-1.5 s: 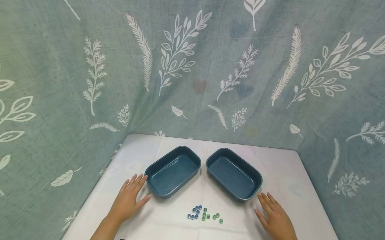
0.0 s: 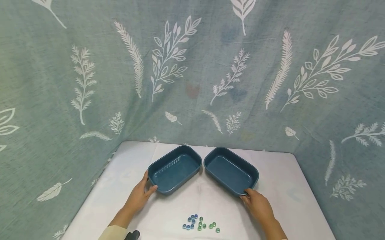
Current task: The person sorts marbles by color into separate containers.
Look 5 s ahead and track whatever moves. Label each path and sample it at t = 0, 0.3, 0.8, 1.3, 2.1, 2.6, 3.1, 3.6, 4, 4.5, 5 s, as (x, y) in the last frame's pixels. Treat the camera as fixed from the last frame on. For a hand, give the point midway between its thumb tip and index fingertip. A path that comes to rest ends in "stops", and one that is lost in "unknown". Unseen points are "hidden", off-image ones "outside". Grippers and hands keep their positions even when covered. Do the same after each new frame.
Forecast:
green glass marble: (218, 230) (218, 230) (218, 230) (218, 230) (218, 230) (218, 230) (218, 229) (219, 227) (219, 226) (222, 221) (227, 209)
right hand: (235, 194) (238, 192) (231, 200) (219, 211) (212, 228) (210, 229) (209, 229) (209, 228) (210, 225) (213, 218) (219, 207)

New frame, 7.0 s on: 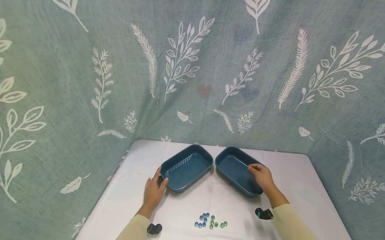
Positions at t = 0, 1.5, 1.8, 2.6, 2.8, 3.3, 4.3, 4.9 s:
green glass marble: (249, 167) hidden hidden (239, 170) stops
right hand: (241, 166) (238, 169) (238, 170) (239, 165) (239, 165) (237, 175) (228, 211) (223, 219)

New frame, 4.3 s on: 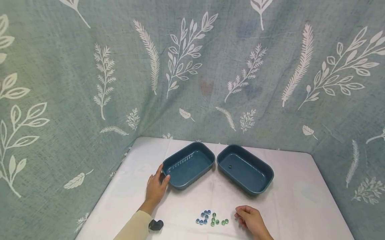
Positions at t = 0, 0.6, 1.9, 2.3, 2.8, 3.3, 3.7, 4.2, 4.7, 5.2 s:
green glass marble: (227, 221) (227, 221) (224, 221) (223, 219) (224, 217) (230, 213) (235, 202) (241, 192) (247, 179) (248, 170)
right hand: (229, 209) (224, 216) (216, 219) (215, 218) (217, 217) (222, 211) (227, 200) (232, 191) (239, 178) (241, 169)

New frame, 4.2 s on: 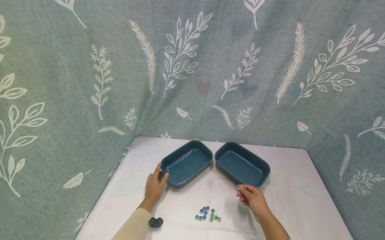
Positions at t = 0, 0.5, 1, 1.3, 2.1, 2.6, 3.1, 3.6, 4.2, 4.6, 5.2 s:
green glass marble: (238, 188) (244, 175) (245, 166) (243, 162) (241, 160) (242, 163) hidden hidden (241, 165) stops
right hand: (230, 187) (236, 174) (238, 165) (236, 161) (233, 159) (234, 162) (234, 163) (235, 163) (237, 160) (240, 168) (236, 188)

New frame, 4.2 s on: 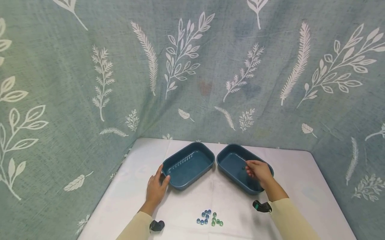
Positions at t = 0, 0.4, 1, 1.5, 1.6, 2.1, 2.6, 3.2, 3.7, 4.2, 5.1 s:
right hand: (239, 162) (242, 171) (238, 192) (230, 203) (227, 205) (218, 215) (216, 219) (212, 221) (212, 222) (212, 221) (214, 219)

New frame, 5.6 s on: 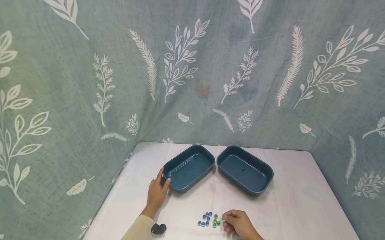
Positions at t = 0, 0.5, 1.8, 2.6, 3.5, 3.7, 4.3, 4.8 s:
green glass marble: (224, 218) (229, 209) (247, 177) (247, 167) (245, 169) hidden hidden hidden
right hand: (216, 217) (221, 206) (239, 175) (240, 165) (238, 168) (237, 169) stops

